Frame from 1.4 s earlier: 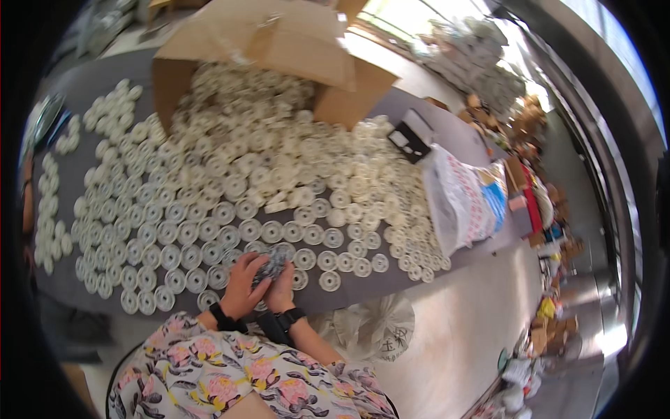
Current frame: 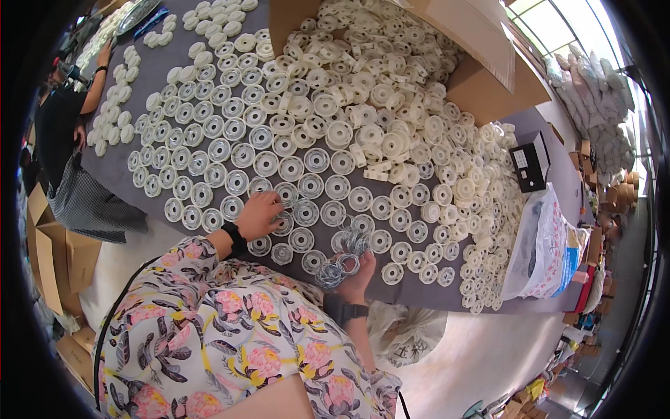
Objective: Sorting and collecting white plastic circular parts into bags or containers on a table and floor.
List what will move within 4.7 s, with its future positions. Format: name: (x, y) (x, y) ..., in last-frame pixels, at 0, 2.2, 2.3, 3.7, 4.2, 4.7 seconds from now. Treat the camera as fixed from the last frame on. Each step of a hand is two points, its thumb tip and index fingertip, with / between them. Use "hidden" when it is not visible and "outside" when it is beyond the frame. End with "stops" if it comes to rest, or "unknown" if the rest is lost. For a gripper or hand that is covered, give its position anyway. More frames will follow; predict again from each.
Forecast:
tangled bunch of metal wire springs: (341, 258) (341, 270) (343, 271) (332, 265) (330, 266) (321, 261)
left hand: (279, 223)/(279, 213) (344, 231)/(346, 226) (345, 231)/(346, 226) (288, 182)/(289, 175) (276, 184)/(275, 172) (314, 241)/(322, 225)
right hand: (368, 252)/(348, 244) (359, 264)/(354, 258) (358, 265)/(355, 258) (347, 257)/(344, 247) (344, 254)/(338, 244) (324, 251)/(334, 234)

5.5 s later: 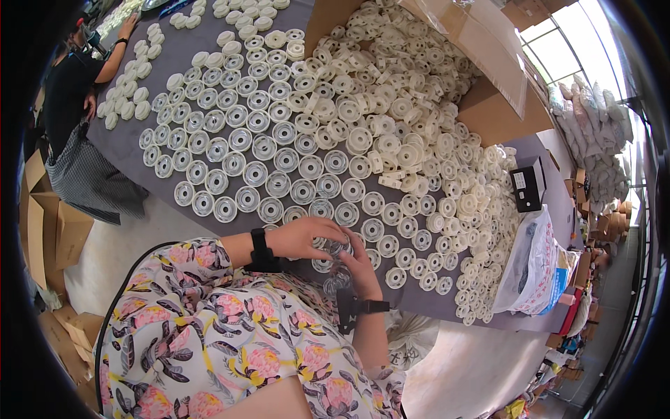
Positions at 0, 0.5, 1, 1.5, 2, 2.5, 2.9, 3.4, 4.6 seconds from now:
tangled bunch of metal wire springs: (336, 261) (347, 253) (349, 250) (351, 256) (365, 249) (357, 227) (354, 232) (354, 255) (333, 254)
left hand: (330, 259)/(345, 240) (334, 250)/(343, 229) (334, 227)/(335, 229) (355, 249)/(352, 225) (361, 216)/(354, 238) (358, 204)/(353, 231) (357, 220)/(350, 230) (355, 244)/(358, 220) (321, 239)/(333, 223)
right hand: (342, 251)/(344, 231) (341, 248)/(356, 227) (357, 244)/(365, 230) (365, 244)/(355, 241) (361, 255)/(373, 241) (397, 237)/(406, 232) (403, 228)/(414, 220) (361, 238)/(357, 231) (347, 234)/(343, 235)

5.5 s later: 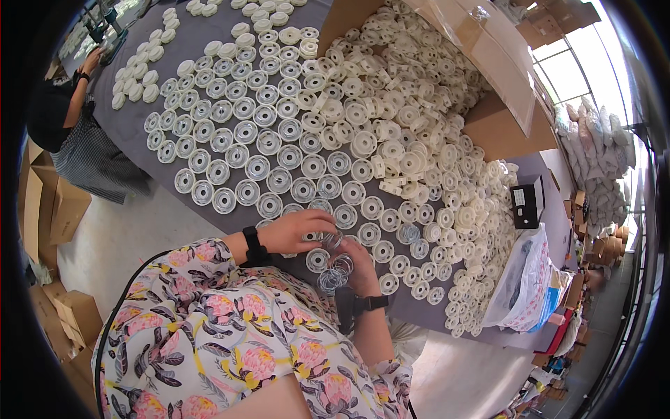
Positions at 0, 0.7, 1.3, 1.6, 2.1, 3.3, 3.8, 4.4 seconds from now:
tangled bunch of metal wire springs: (334, 261) (330, 238) (356, 242) (370, 228) (366, 205) (350, 238) (347, 245) (357, 247)
left hand: (319, 245)/(334, 232) (323, 219)/(322, 225) (343, 223)/(339, 229) (324, 190)/(318, 197) (323, 186)/(320, 174) (347, 237)/(350, 219) (351, 243)/(358, 221) (357, 234)/(366, 222)
right hand: (346, 240)/(335, 239) (331, 250)/(341, 228) (349, 246)/(361, 226) (366, 229)/(378, 214) (357, 202)/(375, 188) (360, 239)/(357, 234) (360, 240)/(355, 229) (355, 250)/(365, 240)

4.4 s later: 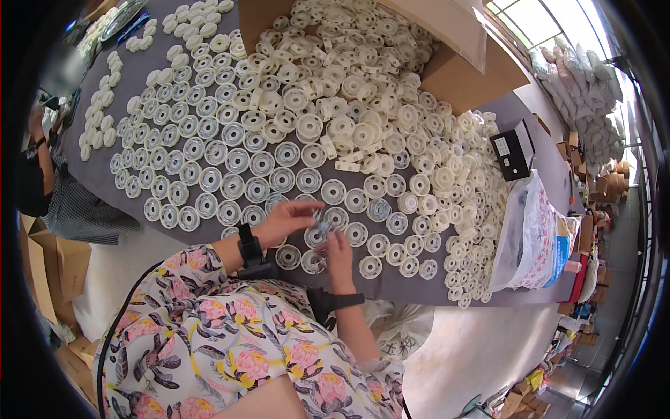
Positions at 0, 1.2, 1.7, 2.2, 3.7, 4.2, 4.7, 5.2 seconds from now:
tangled bunch of metal wire springs: (321, 236) (342, 229) (331, 236) (336, 237) (379, 239) (357, 239) (338, 236) (333, 230)
left hand: (314, 223)/(322, 209) (331, 228)/(336, 214) (337, 220)/(327, 228) (345, 229)/(331, 219) (348, 209)/(332, 239) (355, 230)/(352, 211) (333, 234)/(340, 213) (327, 231)/(327, 210)
right hand: (320, 240)/(332, 227) (336, 240)/(346, 222) (333, 253)/(343, 229) (327, 250)/(337, 234) (372, 246)/(386, 228) (358, 239)/(362, 229) (351, 239)/(345, 232) (346, 229)/(337, 226)

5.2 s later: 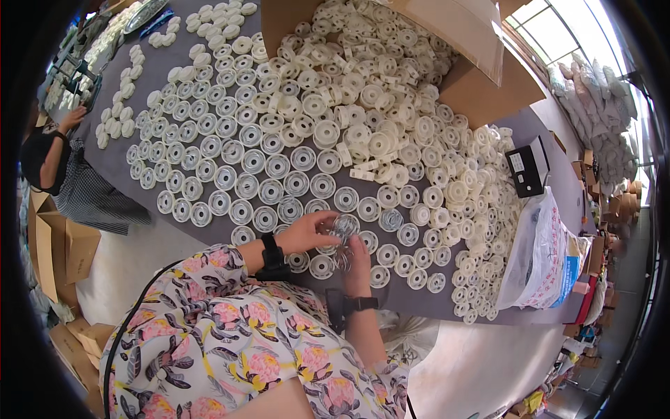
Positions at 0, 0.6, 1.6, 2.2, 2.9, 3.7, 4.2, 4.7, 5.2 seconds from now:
tangled bunch of metal wire springs: (343, 237) (336, 210) (330, 244) (327, 253) (351, 269) (370, 273) (395, 263) (375, 269) (388, 284)
left hand: (337, 237)/(339, 217) (335, 190)/(343, 204) (333, 233)/(333, 237) (332, 245)/(333, 246) (324, 219)/(322, 230) (343, 198)/(346, 182) (345, 233)/(351, 220) (375, 278)/(382, 262) (380, 274)/(386, 267)
right hand: (357, 237)/(348, 234) (366, 234)/(379, 231) (333, 254)/(336, 248) (323, 265)/(332, 255) (337, 273)/(352, 258) (360, 262)/(365, 259) (386, 258)/(402, 255) (384, 273)/(380, 266) (394, 281)/(392, 280)

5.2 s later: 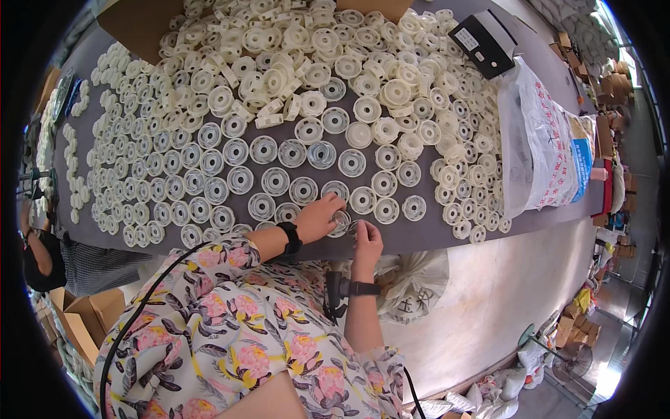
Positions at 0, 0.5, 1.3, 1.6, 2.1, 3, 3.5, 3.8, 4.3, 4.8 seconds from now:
tangled bunch of metal wire springs: (356, 227) (364, 201) hidden hidden hidden hidden hidden hidden hidden hidden
small clump of metal wire springs: (321, 154) (321, 154) (336, 201) (347, 209) (362, 213) (416, 220) (397, 217) (384, 198) (389, 210) (391, 210)
left hand: (338, 220)/(342, 209) (325, 202)/(333, 189) (335, 216)/(335, 190) (337, 208)/(337, 219) (359, 222)/(345, 226) (390, 204)/(370, 202) (399, 214)/(398, 196) (387, 192)/(385, 198) (388, 194)/(380, 199) (397, 205)/(393, 204)
right hand: (360, 222)/(361, 221) (370, 198)/(373, 197) (354, 189)/(342, 189) (365, 194)/(356, 195) (374, 202)/(368, 203) (429, 213)/(423, 212) (410, 211)/(401, 209) (406, 211)/(404, 205) (387, 223)/(398, 208) (386, 225)/(394, 213)

